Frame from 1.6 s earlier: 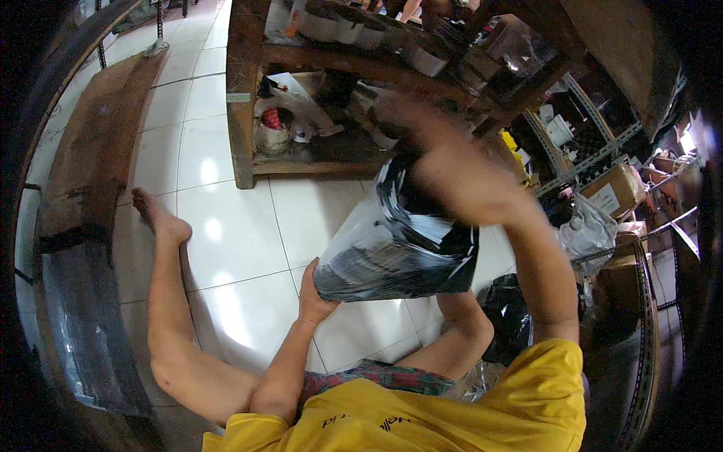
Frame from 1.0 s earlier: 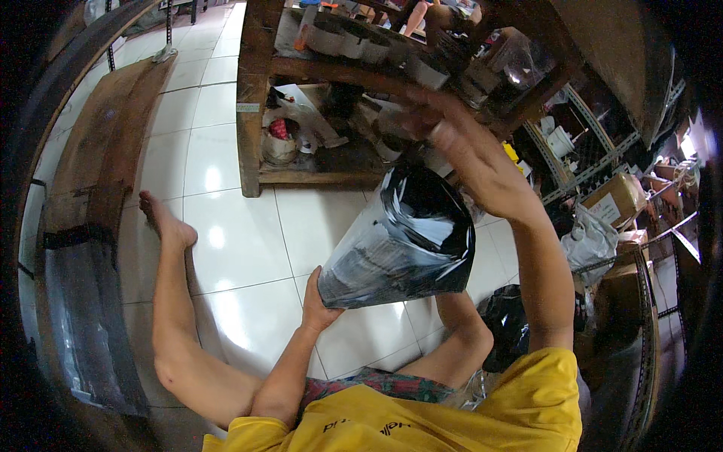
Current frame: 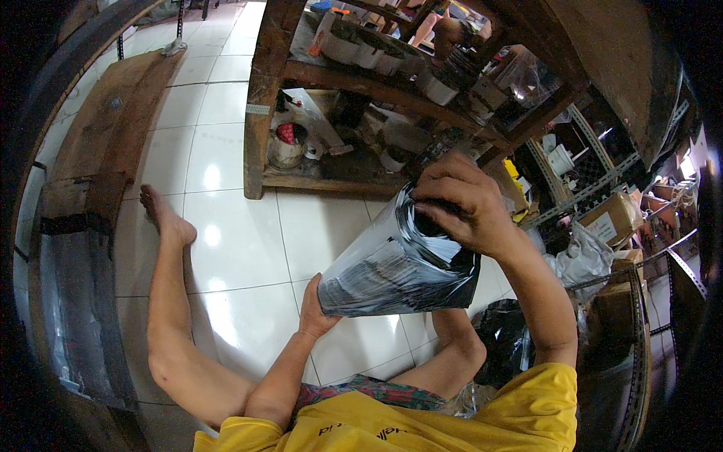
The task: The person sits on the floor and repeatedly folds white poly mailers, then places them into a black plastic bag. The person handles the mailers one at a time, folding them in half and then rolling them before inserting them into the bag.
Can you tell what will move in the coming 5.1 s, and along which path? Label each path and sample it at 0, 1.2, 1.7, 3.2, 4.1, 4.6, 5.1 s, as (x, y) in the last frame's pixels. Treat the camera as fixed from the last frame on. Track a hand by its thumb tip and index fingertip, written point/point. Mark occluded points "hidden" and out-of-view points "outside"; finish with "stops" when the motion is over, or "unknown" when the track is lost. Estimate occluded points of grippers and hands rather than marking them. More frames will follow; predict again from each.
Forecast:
right hand: (420, 212)/(415, 192) (434, 243)/(416, 209) (441, 226)/(417, 188) (442, 226)/(420, 181) (431, 216)/(429, 165) (440, 196)/(433, 173) (446, 215)/(441, 198)

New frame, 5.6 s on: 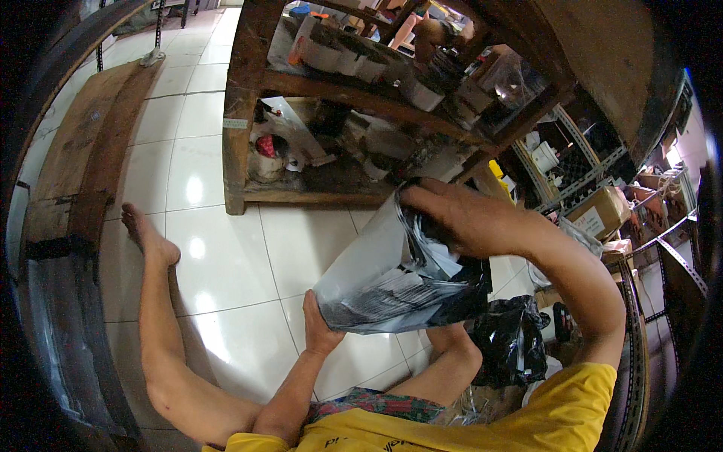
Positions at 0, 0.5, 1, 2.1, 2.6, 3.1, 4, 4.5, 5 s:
stack of white and black poly mailers: (402, 273) (415, 274) (409, 265) (410, 261) (414, 260) (413, 262) (419, 263) (419, 266) (414, 257)
left hand: (348, 317)/(315, 290) (359, 319)/(322, 292) (355, 314)/(323, 291) (357, 314)/(322, 287) (360, 315)/(331, 289) stops
right hand: (435, 238)/(398, 197) (475, 222)/(454, 175) (439, 219)/(414, 176) (458, 219)/(446, 166) (436, 212)/(431, 169) (449, 209)/(447, 189) (468, 227)/(460, 199) (472, 244)/(441, 202) (443, 218)/(413, 193)

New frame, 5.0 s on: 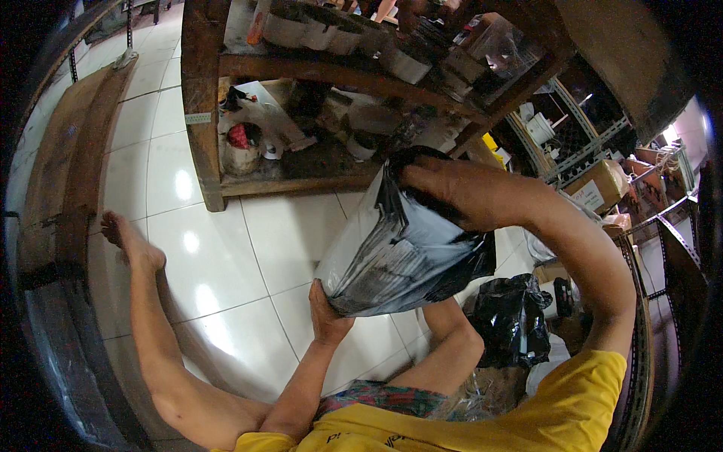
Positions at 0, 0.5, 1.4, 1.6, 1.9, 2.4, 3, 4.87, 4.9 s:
right hand: (436, 202)/(399, 176) (460, 214)/(434, 164) (440, 211)/(405, 164) (471, 202)/(444, 160) (455, 188)/(436, 157) (442, 206)/(411, 177) (464, 207)/(445, 171) (460, 201)/(456, 188) (461, 203)/(457, 190)

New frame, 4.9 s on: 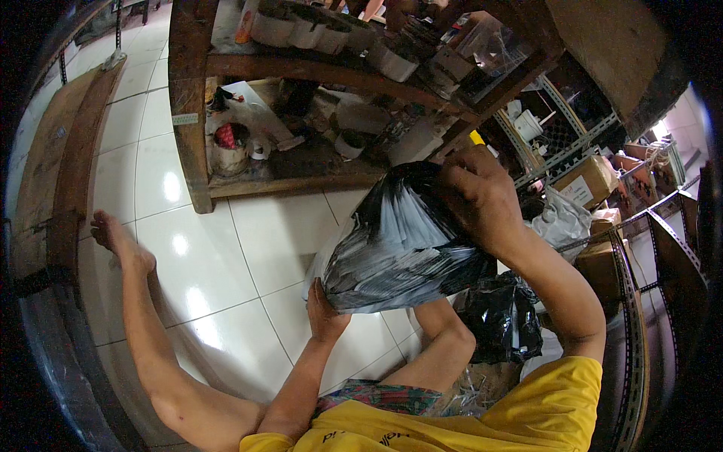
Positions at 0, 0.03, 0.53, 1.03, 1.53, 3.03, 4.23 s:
stack of white and black poly mailers: (403, 243) (403, 243) (406, 238) (398, 229) (405, 235) (408, 234) (407, 224)
left hand: (351, 301)/(319, 278) (351, 300)/(319, 277) (350, 293)/(322, 270) (351, 292)/(320, 269) (351, 294)/(326, 272) (352, 290)/(325, 265) (352, 282)/(329, 255)
right hand: (448, 195)/(444, 181) (449, 196)/(445, 183) (459, 210)/(430, 168) (433, 192)/(406, 145) (448, 187)/(417, 154) (457, 195)/(439, 158) (423, 151)/(416, 133)

